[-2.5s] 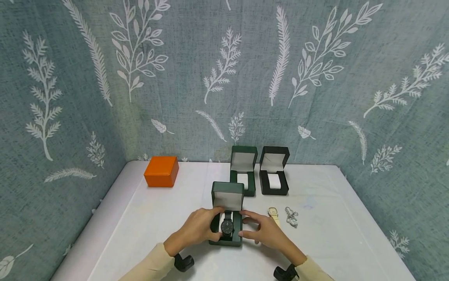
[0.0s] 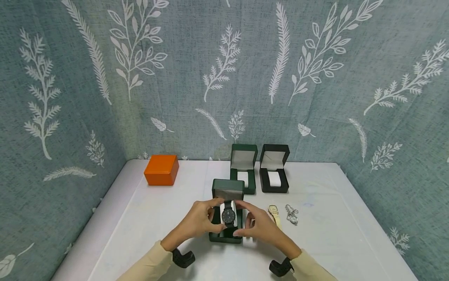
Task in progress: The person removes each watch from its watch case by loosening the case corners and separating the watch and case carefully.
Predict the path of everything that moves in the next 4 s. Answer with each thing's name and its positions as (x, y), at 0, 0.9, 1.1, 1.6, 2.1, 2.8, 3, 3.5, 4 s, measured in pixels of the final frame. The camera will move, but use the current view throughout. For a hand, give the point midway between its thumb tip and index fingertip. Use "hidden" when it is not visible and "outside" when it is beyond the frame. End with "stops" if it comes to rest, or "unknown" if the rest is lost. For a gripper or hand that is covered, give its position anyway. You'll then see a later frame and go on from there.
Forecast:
black wristwatch: (228, 215) (233, 217) (233, 217) (234, 216) (234, 217) (234, 218) stops

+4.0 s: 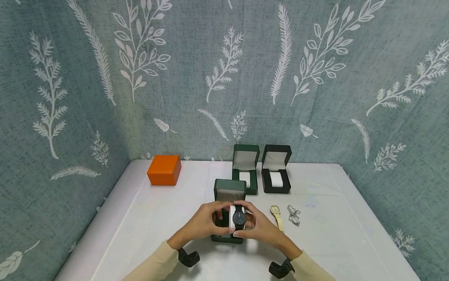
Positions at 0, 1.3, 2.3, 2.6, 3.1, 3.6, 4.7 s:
black wristwatch: (239, 218) (241, 216) (243, 217) (242, 216) (243, 216) (244, 215) (249, 216)

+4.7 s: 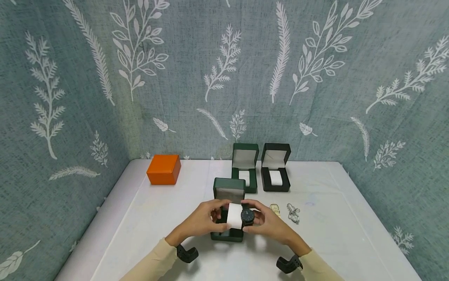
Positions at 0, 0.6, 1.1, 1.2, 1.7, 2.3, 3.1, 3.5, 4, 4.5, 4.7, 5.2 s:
black wristwatch: (248, 215) (255, 218) (258, 216) stops
right hand: (237, 214) (246, 216) (248, 214) (249, 214) (248, 215) (247, 216) (248, 209) (248, 209) (243, 213) (235, 219) stops

